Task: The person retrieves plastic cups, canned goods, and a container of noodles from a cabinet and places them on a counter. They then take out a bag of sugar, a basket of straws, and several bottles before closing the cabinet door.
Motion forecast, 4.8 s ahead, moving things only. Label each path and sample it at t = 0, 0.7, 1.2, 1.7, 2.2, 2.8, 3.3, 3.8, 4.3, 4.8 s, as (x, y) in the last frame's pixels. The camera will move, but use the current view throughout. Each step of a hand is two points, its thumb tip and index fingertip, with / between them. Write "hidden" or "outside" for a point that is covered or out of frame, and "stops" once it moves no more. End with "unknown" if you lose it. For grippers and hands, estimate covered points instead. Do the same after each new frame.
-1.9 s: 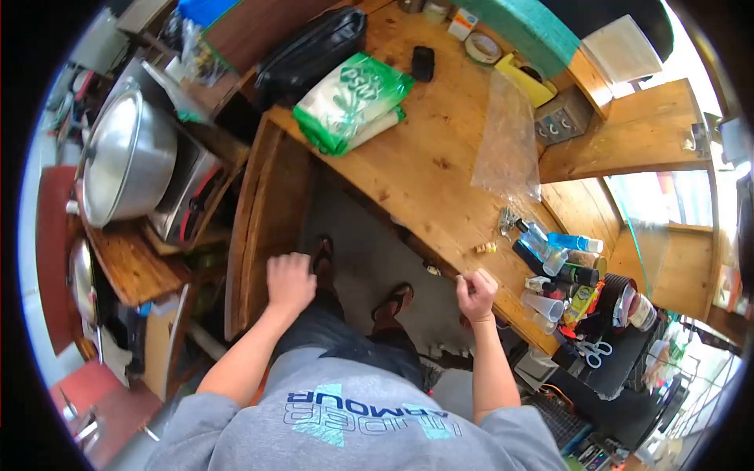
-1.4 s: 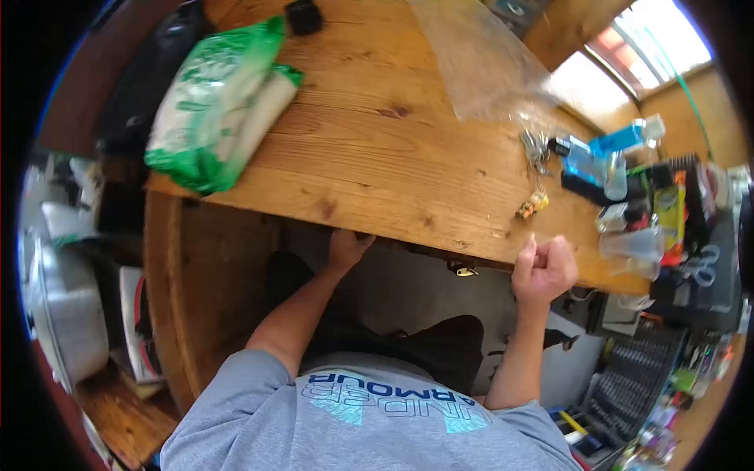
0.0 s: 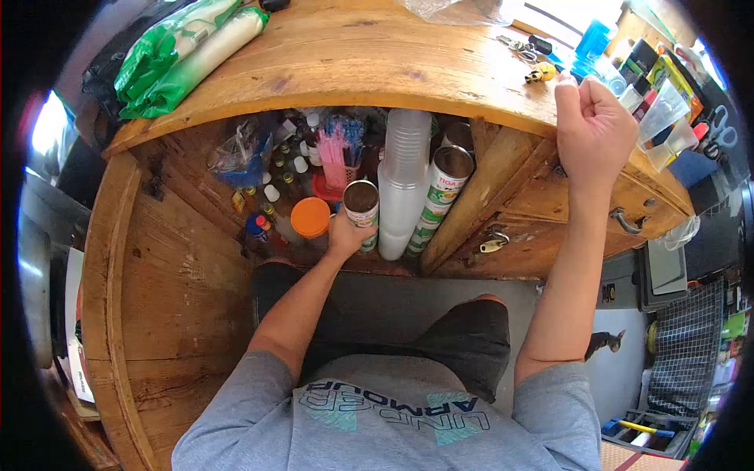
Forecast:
stack of clear plastic cups: (403, 183) (403, 183) (397, 216) (330, 269) (305, 294) (121, 99) (274, 6) outside outside outside
left hand: (377, 227)/(357, 203) (361, 212)/(335, 186) (415, 205)/(395, 160) (338, 287)/(289, 247) (283, 329)/(206, 292) unknown
right hand: (562, 83)/(581, 117) (556, 84)/(571, 113) (442, 289)/(461, 291) (388, 266)/(401, 247) (401, 260)/(392, 261) (406, 225)/(371, 202) unknown

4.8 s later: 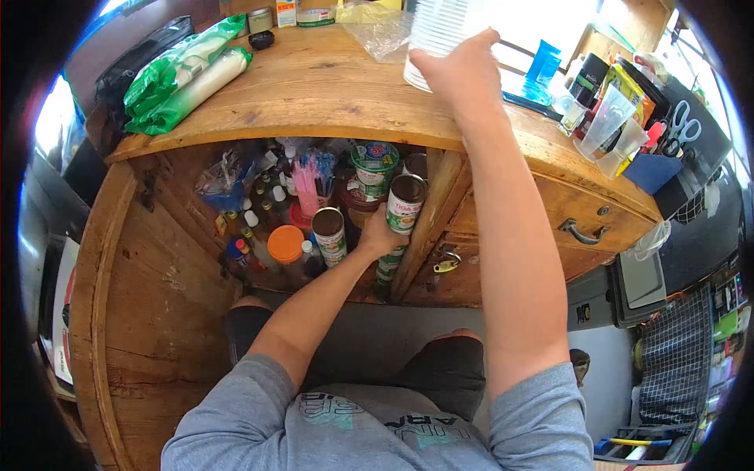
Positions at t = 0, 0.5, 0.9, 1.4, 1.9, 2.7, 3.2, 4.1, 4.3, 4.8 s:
stack of clear plastic cups: (445, 29) (454, 33) (459, 20) outside (464, 11) (456, 28) (458, 14) (452, 30) (462, 16) (455, 28)
pair of green and white milk cans: (403, 210) (362, 227) (196, 151) outside outside (318, 15) stops
pair of green and white milk cans: (416, 166) (416, 166) (416, 166) (416, 166) (416, 166) (413, 195) (413, 191) (329, 228) (235, 129) (290, 29)
left hand: (406, 238)/(393, 208) (371, 266)/(363, 229) (260, 267)/(250, 137) (319, 20)/(310, 11) (319, 9)/outside (409, 212)/(392, 179) (419, 212)/(397, 186) (364, 287)/(358, 218) (288, 255)/(281, 136) (305, 20)/(288, 23)
right hand: (414, 57)/(485, 42) (420, 56)/(490, 43) (426, 55)/(492, 42) (432, 58)/(498, 40) (430, 59)/(503, 41) (426, 57)/(488, 46) stops

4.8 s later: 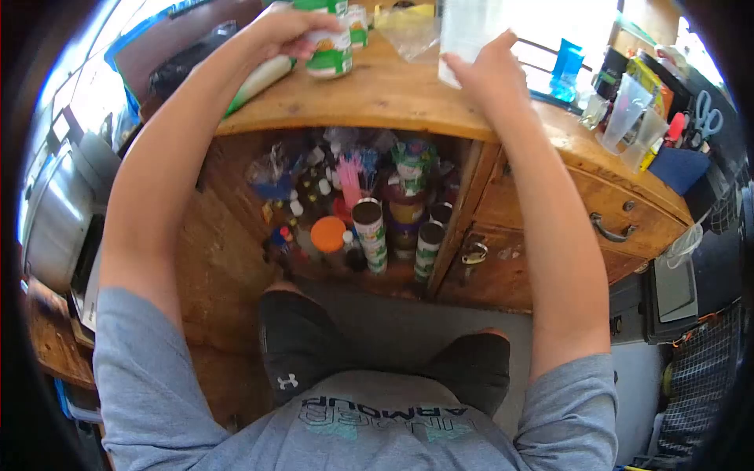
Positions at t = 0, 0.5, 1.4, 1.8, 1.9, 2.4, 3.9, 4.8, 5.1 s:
stack of clear plastic cups: (471, 29) (461, 63) (463, 57) (452, 74) (452, 76) (475, 33) outside (473, 24) (476, 29)
pair of green and white milk cans: (326, 35) (355, 30) stops
pair of green and white milk cans: (370, 228) (370, 228) (370, 227) (339, 218) (322, 219) (227, 179) (318, 14) (323, 29) (323, 29)
left hand: (338, 28)/(325, 31) (338, 47)/(317, 35) (381, 244)/(362, 227) (355, 240)/(342, 223) (342, 243)/(329, 225) (270, 241)/(257, 175) (338, 34)/(314, 36) (338, 225)/(335, 218) (408, 168)/(392, 136)

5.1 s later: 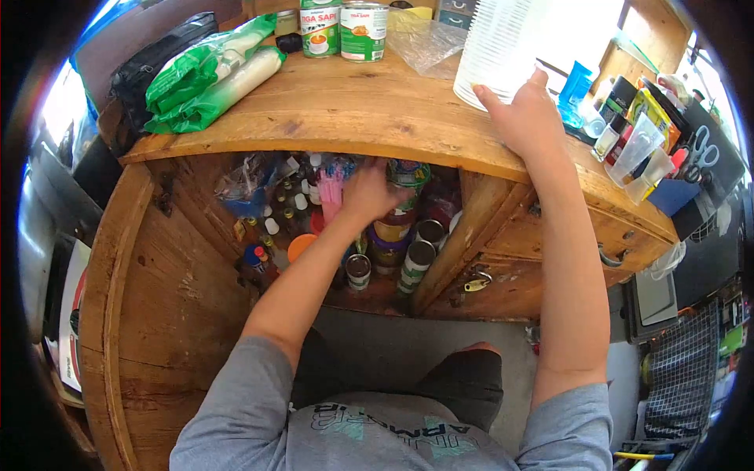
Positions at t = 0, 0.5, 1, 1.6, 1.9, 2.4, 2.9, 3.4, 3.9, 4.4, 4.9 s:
stack of clear plastic cups: (504, 47) (512, 32) (502, 51) stops
green Pop Mie noodle cup: (408, 183) (404, 192) (517, 262) (623, 124) (597, 121) (596, 117) (595, 121) (603, 122) (606, 127) (623, 143) (618, 141)
green and white sugar bag: (206, 65) (206, 65) (206, 65) (206, 65) (206, 65) (206, 65) (206, 65) (206, 65) (191, 22) (399, 10) (327, 249)
left hand: (405, 189)/(386, 153) (421, 188)/(422, 162) (528, 332)/(539, 185) (627, 134)/(596, 68) (322, 260)/(323, 234) (318, 272)/(308, 232) (319, 274)/(308, 234) (188, 81)/(170, 52) (149, 21)/(147, 21) unknown
right hand: (480, 88)/(534, 79) (482, 90)/(541, 82) (541, 64)/(575, 64) (575, 123)/(640, 117) (573, 114)/(637, 123) (574, 111)/(632, 118) (573, 110)/(634, 116) (582, 114)/(646, 130) (588, 121)/(646, 133) (611, 145)/(651, 140) (605, 139)/(650, 137)

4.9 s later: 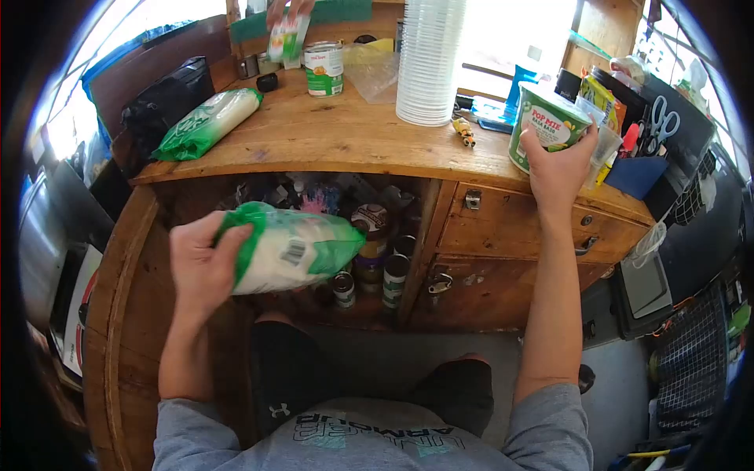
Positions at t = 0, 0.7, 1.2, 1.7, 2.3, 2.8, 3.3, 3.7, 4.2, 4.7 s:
green and white sugar bag: (210, 124) (210, 124) (210, 124) (210, 124) (210, 124) (210, 122) (204, 138) (195, 149) (186, 171) (230, 269)
left hand: (244, 223)/(243, 229) (351, 167)/(348, 153) (379, 155)/(379, 141) (307, 176)/(305, 162) (244, 233)/(236, 230) (193, 141)/(187, 131) (148, 161)/(156, 174) (161, 175)/(176, 172) (163, 204)/(171, 185) (208, 297)/(224, 274)
right hand: (528, 127)/(584, 116) (524, 123)/(573, 115) (521, 120)/(561, 116) (530, 122)/(563, 116) (534, 121)/(564, 117) (525, 119)/(557, 114) (523, 121)/(562, 113) (523, 120)/(568, 113) (518, 119)/(565, 114) (516, 118)/(558, 114)

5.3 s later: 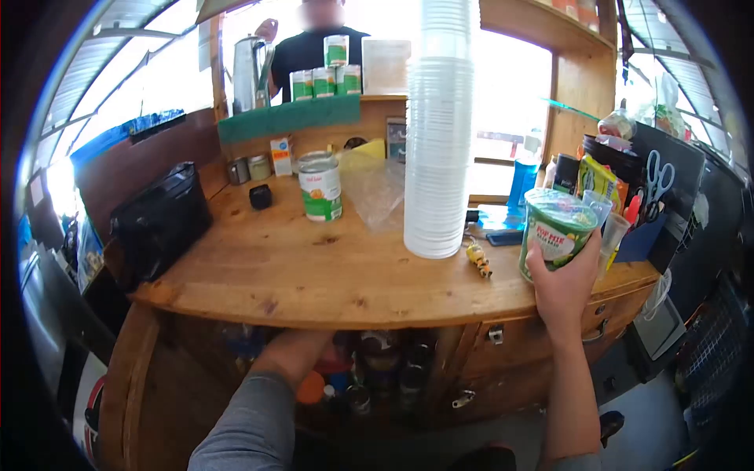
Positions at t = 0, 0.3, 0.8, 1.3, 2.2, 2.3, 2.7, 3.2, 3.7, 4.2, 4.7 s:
green Pop Mie noodle cup: (557, 233) (557, 235) (557, 235) (557, 231) (553, 230) (551, 229) (552, 230) (553, 230) (552, 232) (546, 256) (553, 231)
pink basket of straws: (327, 339) (327, 339) (327, 339) (327, 339) (327, 339) (327, 339) (327, 339) (325, 338) (319, 341) (309, 359) (262, 449)
left hand: (346, 257)/(353, 247) (342, 331)/(348, 315) (353, 336)/(359, 318) (345, 355)/(349, 329) (314, 378)/(312, 361) (296, 375)/(291, 359) (314, 376)/(306, 358) (314, 352)/(313, 352) (312, 353)/(310, 350) (291, 372)/(289, 371) (214, 416)/(199, 391)
right hand: (537, 246)/(586, 216) (535, 247)/(582, 218) (540, 244)/(575, 220) (535, 243)/(583, 217) (531, 240)/(581, 217) (529, 240)/(574, 218) (529, 236)/(564, 221) (531, 237)/(567, 220) (528, 241)/(566, 222) (534, 243)/(566, 228) (531, 243)/(586, 218)

